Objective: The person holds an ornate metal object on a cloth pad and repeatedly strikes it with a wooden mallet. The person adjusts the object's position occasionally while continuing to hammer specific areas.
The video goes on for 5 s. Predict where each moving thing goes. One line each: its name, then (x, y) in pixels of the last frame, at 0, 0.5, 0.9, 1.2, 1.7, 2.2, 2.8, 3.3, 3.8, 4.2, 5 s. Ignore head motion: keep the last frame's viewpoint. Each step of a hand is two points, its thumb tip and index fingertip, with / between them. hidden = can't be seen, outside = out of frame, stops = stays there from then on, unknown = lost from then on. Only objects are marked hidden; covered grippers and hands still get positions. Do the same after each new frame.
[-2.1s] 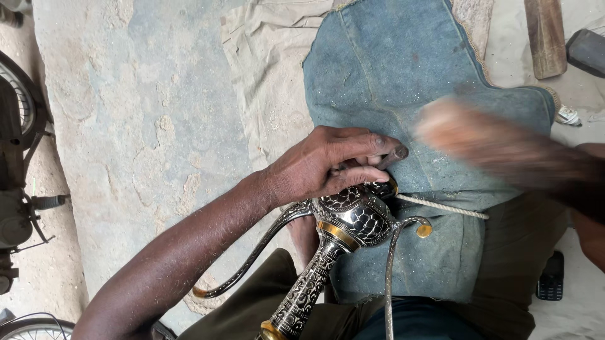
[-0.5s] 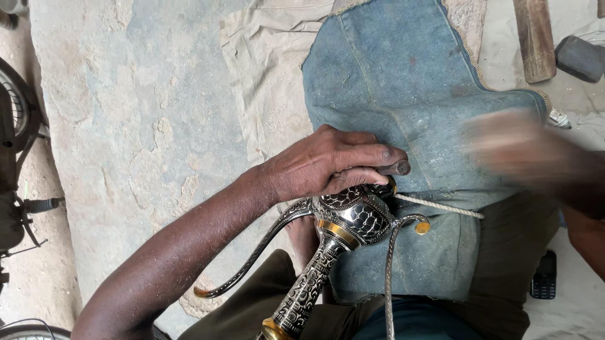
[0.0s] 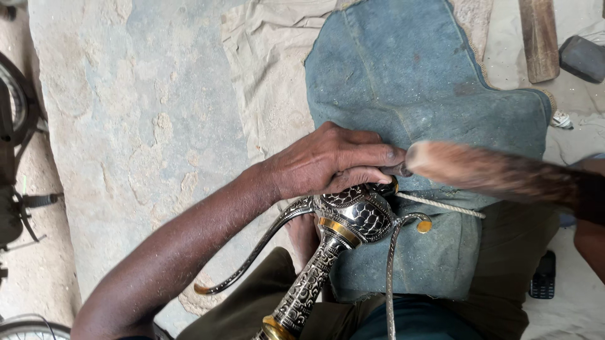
ornate engraved metal ewer: (333, 244) (333, 244) (333, 244) (333, 244) (333, 244) (333, 244) (317, 238) (316, 244) (330, 250) (342, 267) (358, 275)
dark wooden mallet stick: hidden (579, 262) (528, 260) (590, 323) (581, 312) outside (487, 327) outside outside outside (593, 303)
small metal chisel: (395, 171) (429, 186) (447, 207) (457, 212) (430, 210) (415, 212) (374, 335) outside outside (293, 292) (489, 228)
left hand: (387, 183)/(408, 162) (417, 202)/(444, 178) (428, 216)/(473, 199) (437, 220)/(479, 203) (415, 228)/(447, 197) (408, 230)/(430, 202) outside outside outside (299, 310)/(308, 294) (474, 247)/(511, 218)

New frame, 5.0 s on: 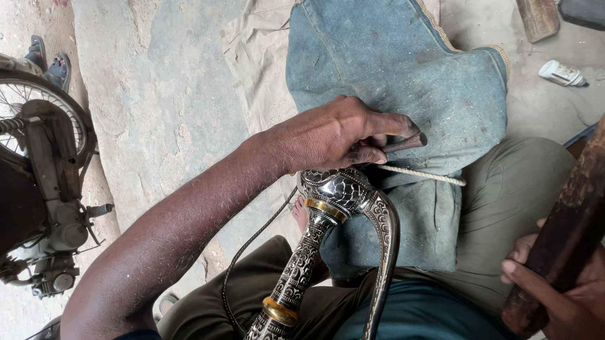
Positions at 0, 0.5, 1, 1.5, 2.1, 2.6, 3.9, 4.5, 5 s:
dark wooden mallet stick: (562, 231) (529, 197) (541, 193) (494, 198) (527, 211) (485, 214) (583, 184) (550, 164) (578, 163)
small metal chisel: (399, 145) (406, 145) (410, 141) (413, 145) (417, 149) (417, 150) (394, 127) (397, 122) (399, 124)
left hand: (388, 165)/(418, 134) (392, 160)/(426, 135) (393, 156)/(425, 133) (394, 156)/(433, 136) (396, 161)/(439, 140) (401, 162)/(444, 144) (387, 147)/(407, 110) (387, 138)/(414, 105) (387, 141)/(421, 109)
right hand: (514, 268)/(514, 248) (478, 259)/(495, 238) (476, 242)/(495, 214) (473, 241)/(495, 232) (472, 249)/(505, 244) (471, 252)/(502, 234) (537, 236)/(541, 234) (536, 210)/(542, 220) (538, 212)/(545, 208)

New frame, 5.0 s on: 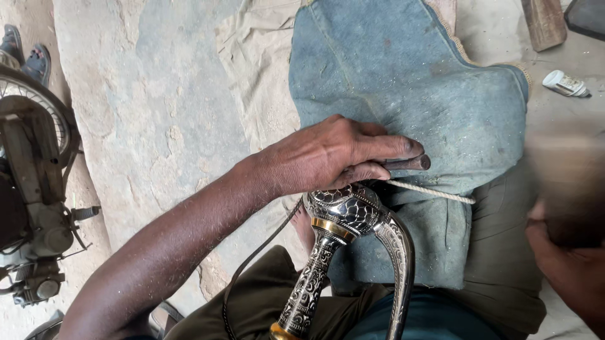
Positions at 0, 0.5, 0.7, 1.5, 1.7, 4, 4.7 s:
dark wooden mallet stick: (570, 187) (502, 193) (503, 192) (510, 203) (515, 205) (520, 166) (506, 181)
small metal chisel: (403, 164) (398, 166) (399, 167) (403, 176) (404, 178) (369, 164) (358, 176)
left hand: (390, 182)/(425, 151) (388, 181)/(425, 152) (388, 180)/(425, 152) (389, 185)/(432, 161) (391, 182)/(434, 160) (357, 179)/(380, 151) (346, 191)/(377, 160)
right hand: (531, 233)/(537, 229) (526, 220)/(534, 213) (526, 225)/(535, 216) (535, 233)/(541, 225) (531, 236)/(537, 227) (559, 176)/(583, 161) (553, 213)/(551, 187)

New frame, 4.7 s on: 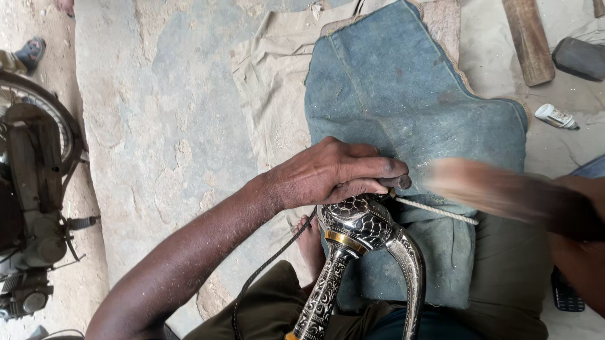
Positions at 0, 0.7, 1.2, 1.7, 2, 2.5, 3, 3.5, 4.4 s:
dark wooden mallet stick: (510, 195) (570, 280) (551, 295) (556, 300) (550, 307) (545, 292) (574, 320) (475, 300) hidden
small metal chisel: (392, 182) (436, 203) (450, 230) (432, 223) (425, 230) (401, 213) (391, 215) (332, 199) (296, 221)
left hand: (382, 194)/(408, 169) (424, 218)/(455, 195) (434, 230)/(467, 220) (414, 235)/(447, 214) (410, 237)/(446, 225) (391, 227)/(418, 206) (378, 230)/(400, 205) (335, 222)/(338, 180) (295, 237)/(302, 201)
right hand: (552, 224)/(550, 201) (552, 282)/(560, 257) (487, 336)/(508, 313) (491, 331)/(509, 317) (480, 325)/(503, 306) (487, 322)/(504, 303) (511, 298)/(526, 292) (489, 315)/(506, 296) (297, 317)/(297, 303)

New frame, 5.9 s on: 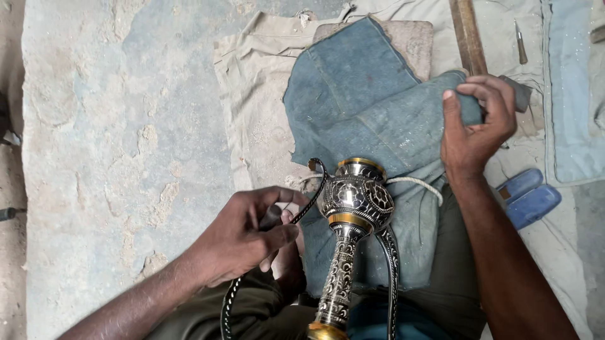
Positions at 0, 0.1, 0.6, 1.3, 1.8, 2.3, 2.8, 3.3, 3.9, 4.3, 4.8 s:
ornate engraved metal ewer: (346, 241) (351, 241) (344, 228) stops
dark wooden mallet stick: hidden hidden hidden (531, 225) (548, 170) (465, 170) (453, 179) (459, 170) (455, 179) (457, 182) (476, 185)
small metal chisel: (272, 216) (287, 214) (303, 151) (396, 124) (387, 122) (394, 121) (396, 130) (397, 132) (395, 137) stops
left hand: (290, 234)/(303, 207) (304, 237)/(321, 210) (302, 167)/(313, 153) (394, 146)/(397, 129) (378, 143)/(382, 127) (386, 140)/(400, 119) (388, 145)/(403, 124) (388, 150)/(405, 126) (384, 153)/(403, 132) (385, 153)/(400, 137) (389, 150)/(407, 134)
right hand: (448, 96)/(457, 94) (467, 108)/(477, 99) (428, 190)/(428, 179) (474, 243)/(486, 235) (496, 217)/(507, 213) (475, 196)/(484, 190) (472, 197)/(481, 192) (472, 201)/(480, 197) (475, 210)/(482, 207) (477, 212)/(484, 210) (481, 218)/(488, 217)

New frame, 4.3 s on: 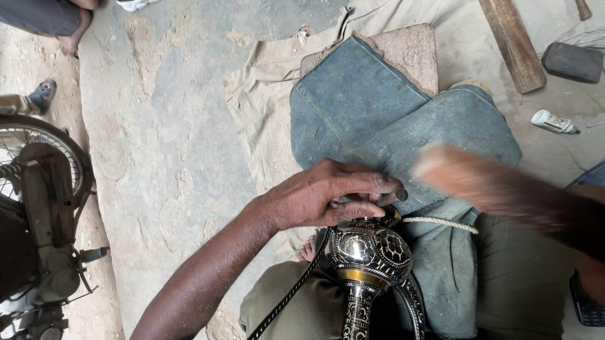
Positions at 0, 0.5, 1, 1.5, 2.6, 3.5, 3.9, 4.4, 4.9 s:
dark wooden mallet stick: (510, 194) (539, 195) (515, 204) hidden (513, 202) (564, 198) (573, 213) (505, 234) (559, 237)
small metal chisel: (390, 198) (390, 203) (390, 202) (399, 199) (428, 198) (430, 204) (432, 207) (432, 212) (434, 216)
left hand: (377, 220)/(396, 194) (380, 220)/(401, 193) (383, 221)/(404, 195) (387, 220)/(407, 194) (425, 224)/(437, 189) (420, 229)/(440, 195) (418, 230)/(443, 199) (421, 233)/(447, 204) (421, 234)/(447, 205)
right hand: (545, 232)/(556, 228) (552, 239)/(563, 236) (554, 237)/(564, 235) (551, 236)/(562, 234) (529, 257)/(538, 244) (543, 267)/(542, 240) (546, 272)/(543, 249) (548, 271)/(542, 255) (547, 252)/(550, 248)

